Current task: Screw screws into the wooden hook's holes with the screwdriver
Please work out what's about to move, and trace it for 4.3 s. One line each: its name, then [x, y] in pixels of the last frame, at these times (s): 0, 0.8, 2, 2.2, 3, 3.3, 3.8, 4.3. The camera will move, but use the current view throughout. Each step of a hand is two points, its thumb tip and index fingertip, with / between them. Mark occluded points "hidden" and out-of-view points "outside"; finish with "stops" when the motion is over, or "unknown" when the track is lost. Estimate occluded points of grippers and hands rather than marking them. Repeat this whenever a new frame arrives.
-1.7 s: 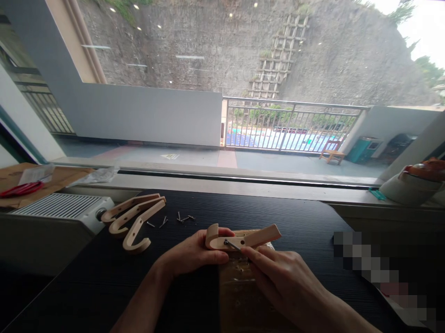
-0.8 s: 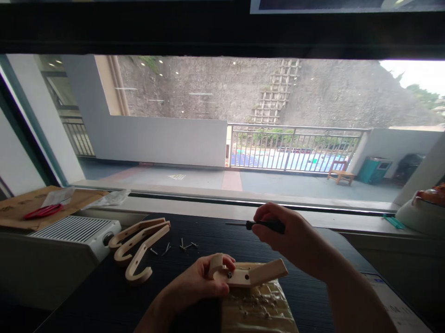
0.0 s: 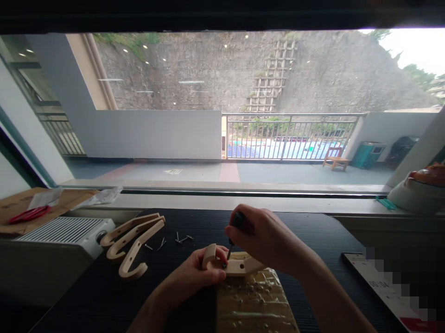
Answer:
black-handled screwdriver: [234, 231] [226, 237] stops
right hand: [229, 229]/[236, 232] [222, 238]/[223, 232] [224, 237]/[228, 232] [223, 236]/[229, 232] [222, 238]/[224, 232] [223, 233]/[227, 230] [222, 226]/[228, 231] [223, 225]/[229, 233]

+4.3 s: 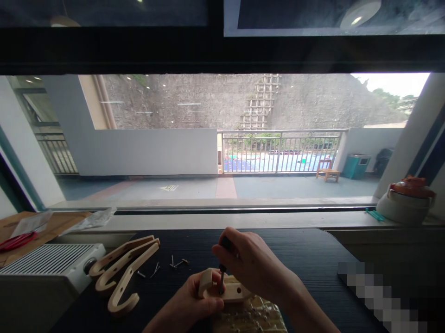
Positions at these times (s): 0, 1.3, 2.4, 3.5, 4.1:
right hand: [218, 247]/[225, 255] [221, 241]/[229, 249] [224, 253]/[223, 248] [221, 253]/[220, 245] [222, 253]/[225, 245]

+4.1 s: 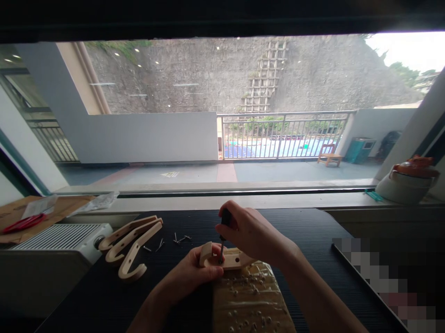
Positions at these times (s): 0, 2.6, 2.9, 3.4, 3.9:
left hand: [223, 272]/[222, 260] [223, 273]/[225, 263] [219, 279]/[222, 265] stops

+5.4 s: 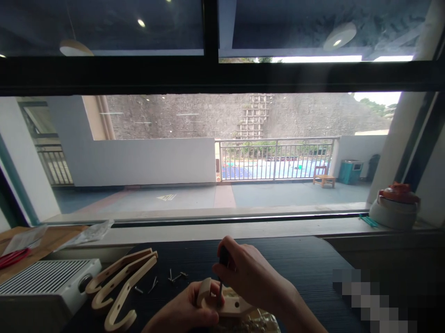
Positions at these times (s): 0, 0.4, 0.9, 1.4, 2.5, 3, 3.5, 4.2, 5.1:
right hand: [218, 268]/[221, 260] [219, 268]/[221, 260] [219, 267]/[222, 261] [220, 265]/[219, 255] [218, 270]/[221, 260] [226, 283]/[224, 283] [228, 278]/[223, 275] [222, 277]/[222, 272] [221, 275]/[219, 272]

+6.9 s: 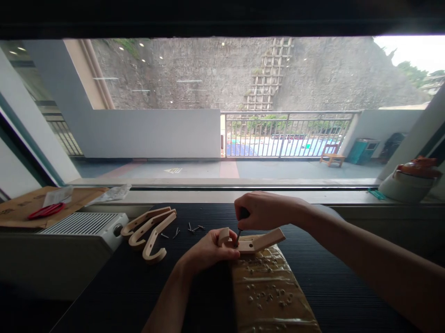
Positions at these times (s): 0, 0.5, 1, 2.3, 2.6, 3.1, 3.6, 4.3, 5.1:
right hand: [243, 226]/[243, 225] [242, 226]/[243, 223] [242, 223]/[242, 224] [240, 221]/[240, 221] [240, 224]/[238, 222] [244, 222]/[245, 224] [244, 217]/[244, 219] [244, 218]/[244, 219] [237, 214]/[244, 213]

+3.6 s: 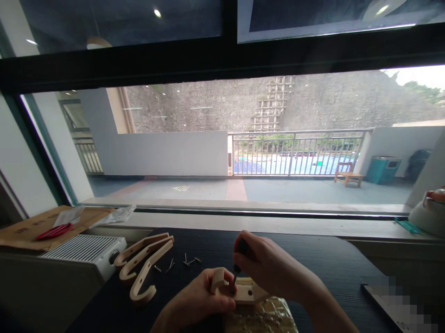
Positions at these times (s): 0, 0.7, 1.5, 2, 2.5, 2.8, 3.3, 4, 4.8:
right hand: [239, 258]/[239, 259] [238, 259]/[239, 260] [232, 252]/[240, 251] [235, 251]/[243, 250] [236, 250]/[242, 254] [234, 250]/[236, 248] [238, 253]/[239, 254] [236, 250]/[239, 253] [239, 252]/[242, 249]

